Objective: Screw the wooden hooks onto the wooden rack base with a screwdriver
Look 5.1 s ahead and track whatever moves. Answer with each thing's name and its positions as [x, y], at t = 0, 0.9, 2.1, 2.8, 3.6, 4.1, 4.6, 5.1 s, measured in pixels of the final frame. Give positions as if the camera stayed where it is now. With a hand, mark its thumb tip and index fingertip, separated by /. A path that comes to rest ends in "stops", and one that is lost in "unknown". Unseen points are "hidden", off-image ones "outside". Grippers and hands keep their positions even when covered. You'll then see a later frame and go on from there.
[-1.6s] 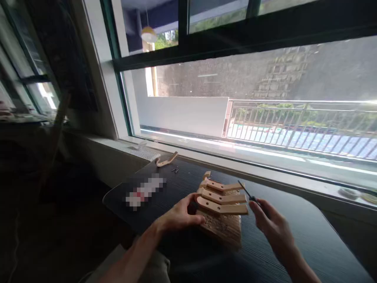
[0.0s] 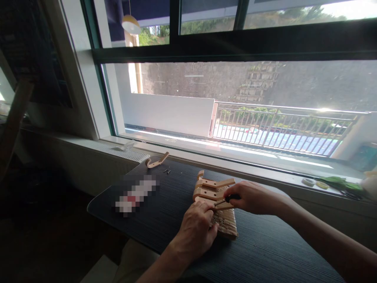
black-handled screwdriver: [227, 198] [216, 194] [221, 192] [217, 189] [216, 193] [218, 189] [217, 189] [218, 195]
left hand: [217, 224]/[220, 214] [216, 225]/[217, 220] [211, 216]/[216, 211] stops
right hand: [232, 201]/[225, 202] [219, 194]/[215, 195] [217, 190]/[223, 189] [219, 192]/[218, 189] [212, 189]/[217, 188] [217, 194]/[216, 189] [219, 193]/[216, 191] [215, 194]/[220, 190]

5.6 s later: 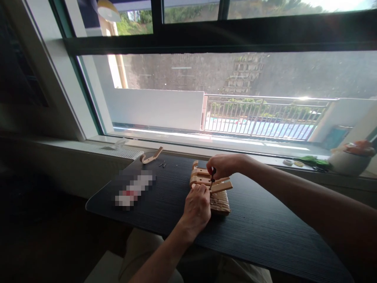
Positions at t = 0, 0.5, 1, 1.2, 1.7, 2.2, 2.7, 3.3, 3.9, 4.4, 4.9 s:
right hand: [215, 180]/[212, 177] [211, 177]/[211, 177] [217, 181]/[216, 178] [217, 178]/[217, 176] [216, 180]/[218, 177] [218, 181]/[216, 177] [220, 180]/[216, 178] [217, 183]/[217, 179] [212, 177]/[213, 176] [210, 179]/[215, 175] [210, 175]/[210, 175]

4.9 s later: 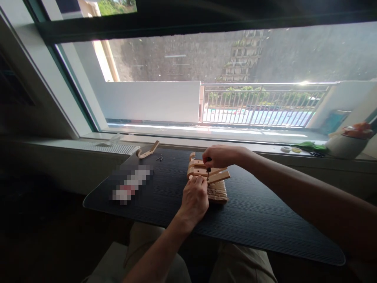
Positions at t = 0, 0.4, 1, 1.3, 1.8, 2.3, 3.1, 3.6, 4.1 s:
black-handled screwdriver: [209, 167] [208, 167] [210, 167] [212, 166] [236, 190] [227, 190] [236, 183] [241, 176] [245, 169]
curved wooden hook: [148, 153] [148, 153] [148, 153] [148, 153] [148, 153] [148, 153] [148, 153] [154, 143] [158, 135]
left hand: [204, 189]/[207, 188] [204, 189]/[208, 188] [203, 189]/[208, 189] [204, 191]/[209, 185] [193, 190]/[181, 173] [200, 194]/[193, 181] [171, 176]/[170, 172] unknown
right hand: [205, 167]/[206, 167] [204, 163]/[206, 164] [209, 166]/[208, 165] [208, 159]/[216, 163] [233, 172]/[237, 184] [225, 170]/[231, 184] [238, 169]/[237, 179] unknown

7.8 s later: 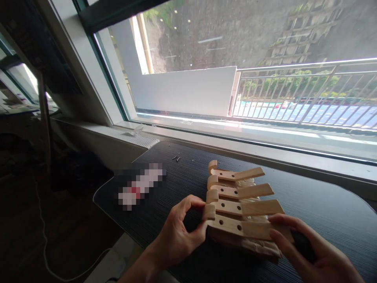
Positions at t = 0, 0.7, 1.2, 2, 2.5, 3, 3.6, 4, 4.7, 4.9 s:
black-handled screwdriver: hidden outside [325, 252] [316, 255] [315, 259] [319, 253] [312, 260] [305, 248] [302, 245] [299, 242]
curved wooden hook: [244, 229] [273, 240] [253, 239] [249, 244] [248, 244] [249, 239] [245, 245] [245, 241] [243, 236] [242, 234]
left hand: [204, 221]/[207, 211] [211, 236]/[213, 214] [215, 231]/[221, 218] [212, 234]/[215, 221] [208, 232]/[213, 220] [208, 224]/[212, 211] [204, 230]/[210, 218] [204, 231]/[210, 220] [183, 196]/[187, 185] [167, 158]/[169, 157]

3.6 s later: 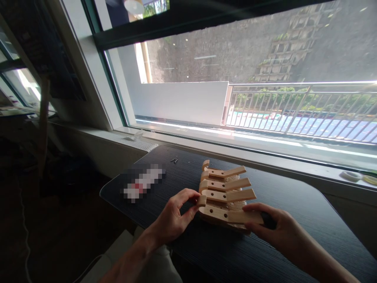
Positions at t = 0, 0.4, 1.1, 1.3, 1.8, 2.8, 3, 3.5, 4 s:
small dark screw: [173, 161] [173, 161] [173, 161] [173, 161] [174, 161] [218, 208] stops
left hand: [198, 206]/[203, 199] [198, 207]/[203, 200] [182, 185]/[185, 177] [168, 158]/[169, 158] [177, 158]/[176, 156] [218, 210]/[219, 216] [217, 212]/[217, 217] [218, 212]/[216, 217] [220, 213]/[224, 216]

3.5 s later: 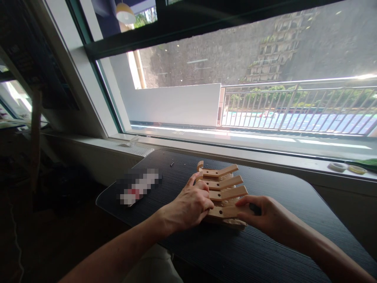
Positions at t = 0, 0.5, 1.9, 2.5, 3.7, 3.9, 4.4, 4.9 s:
black-handled screwdriver: [255, 209] [255, 209] [232, 200] [222, 199] [212, 191] stops
left hand: [212, 210]/[210, 215] [213, 211]/[217, 214] [208, 208]/[215, 198] [207, 209]/[215, 198] [206, 208]/[211, 204] [206, 208]/[210, 206] [205, 209]/[211, 204] [194, 207]/[199, 186]
right hand: [239, 213]/[237, 210] [238, 213]/[237, 209] [233, 190]/[232, 195] [221, 196]/[219, 196] [211, 181]/[207, 179] [208, 182]/[205, 186] [213, 188]/[211, 191] [210, 188]/[216, 192]

